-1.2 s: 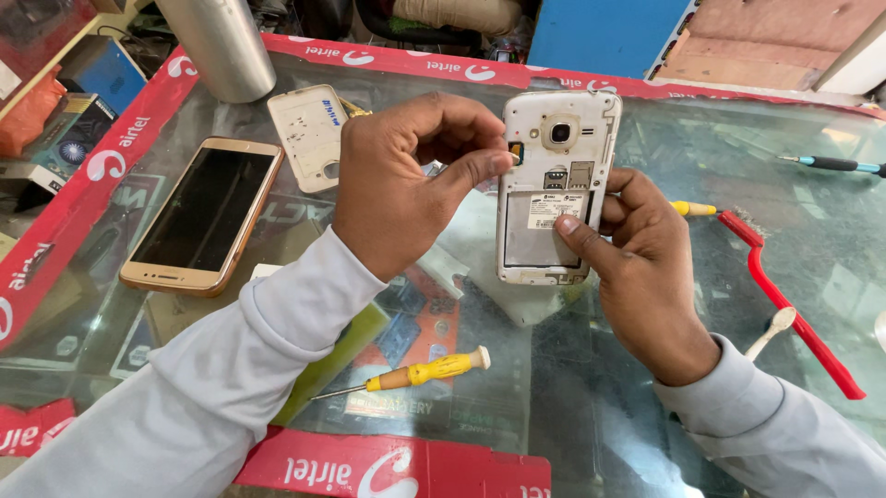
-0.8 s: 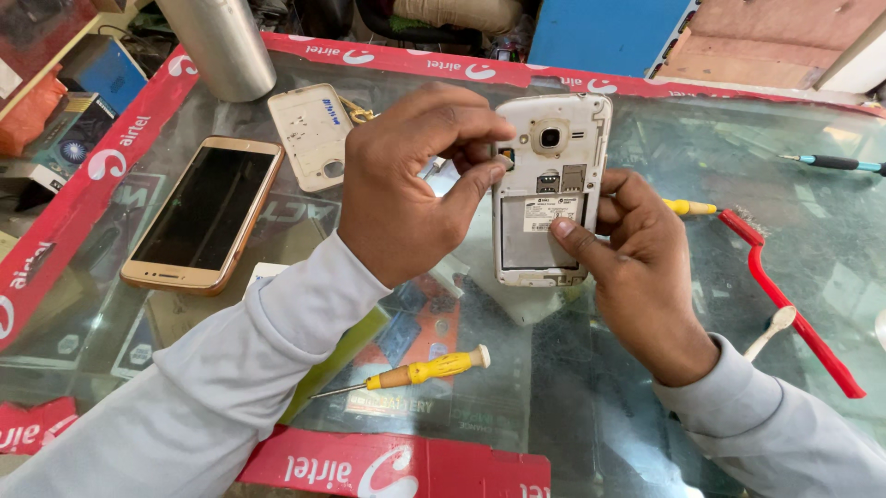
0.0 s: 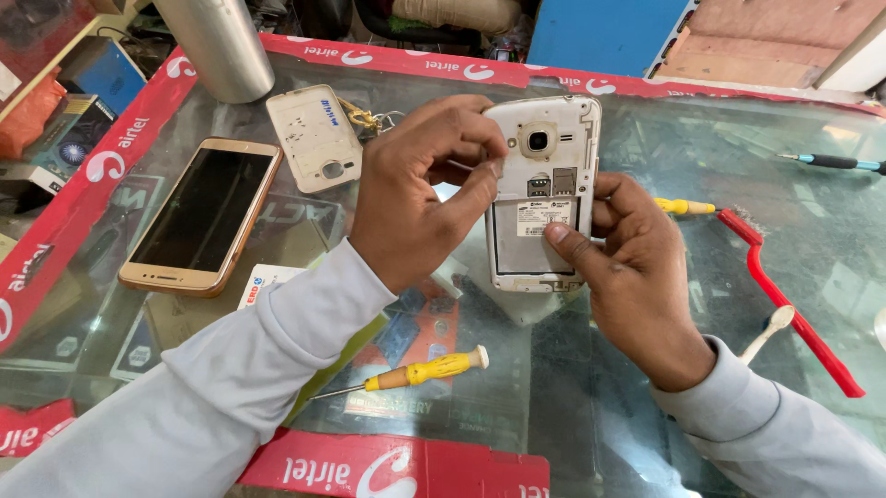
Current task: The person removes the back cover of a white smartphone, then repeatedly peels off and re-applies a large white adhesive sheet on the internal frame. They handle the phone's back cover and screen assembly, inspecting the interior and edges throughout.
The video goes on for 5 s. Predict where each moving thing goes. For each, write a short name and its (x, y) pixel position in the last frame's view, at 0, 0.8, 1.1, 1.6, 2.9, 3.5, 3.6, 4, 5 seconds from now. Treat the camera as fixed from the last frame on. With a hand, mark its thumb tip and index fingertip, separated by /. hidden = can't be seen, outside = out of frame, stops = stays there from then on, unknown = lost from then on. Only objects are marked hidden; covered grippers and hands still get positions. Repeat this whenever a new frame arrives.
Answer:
white smartphone with open back: (540, 194) (538, 194) (540, 193) (533, 196) (541, 198) (558, 187) (567, 176) (563, 168) (558, 242)
left hand: (495, 165)/(495, 143) (497, 171)/(482, 143) (501, 167)/(454, 110) (491, 163)/(429, 108) (504, 173)/(508, 112) (521, 186)/(523, 158) (526, 207)/(528, 184) (522, 208)/(519, 203) (514, 212)/(521, 157)
right hand: (552, 228)/(558, 189) (553, 229)/(561, 191) (555, 229)/(563, 189) (549, 236)/(560, 191) (553, 233)/(558, 192) (572, 208)/(572, 179) (579, 202)/(580, 173) (588, 201)/(581, 160) (591, 234)/(606, 184)

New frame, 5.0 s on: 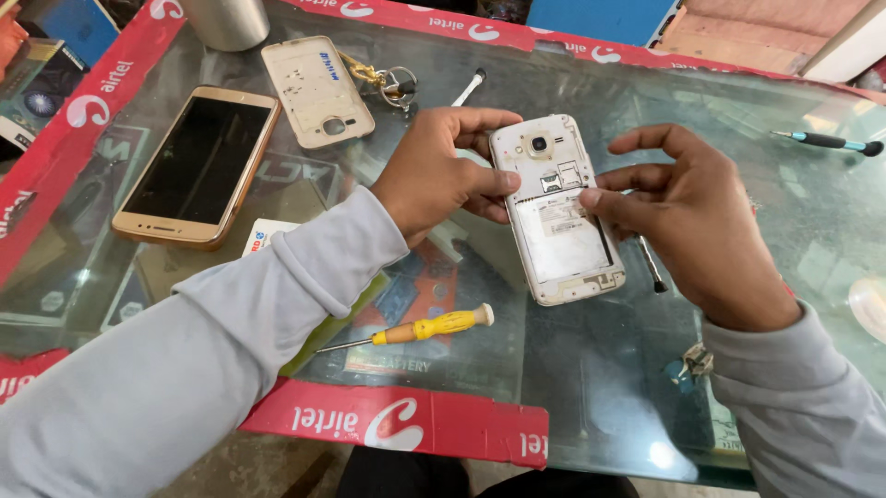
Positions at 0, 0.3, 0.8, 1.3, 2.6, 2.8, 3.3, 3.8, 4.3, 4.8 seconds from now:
white smartphone with open back: (558, 209) (575, 260) (554, 299) (553, 302) (546, 301) stops
left hand: (517, 176)/(525, 122) (536, 219)/(550, 175) (523, 259)/(527, 226) (523, 263)/(511, 242) (523, 266)/(508, 226) (522, 268)/(506, 223) (527, 263)/(503, 216) (518, 132)/(501, 152) (535, 144)/(494, 181) (502, 119)/(463, 148)
right hand: (591, 201)/(607, 153) (591, 373)/(606, 285) (575, 395)/(577, 332) (563, 400)/(572, 341) (561, 393)/(572, 344) (564, 394)/(577, 341) (568, 393)/(600, 329) (639, 361)/(642, 327) (633, 362)/(630, 334) (595, 372)/(609, 339)

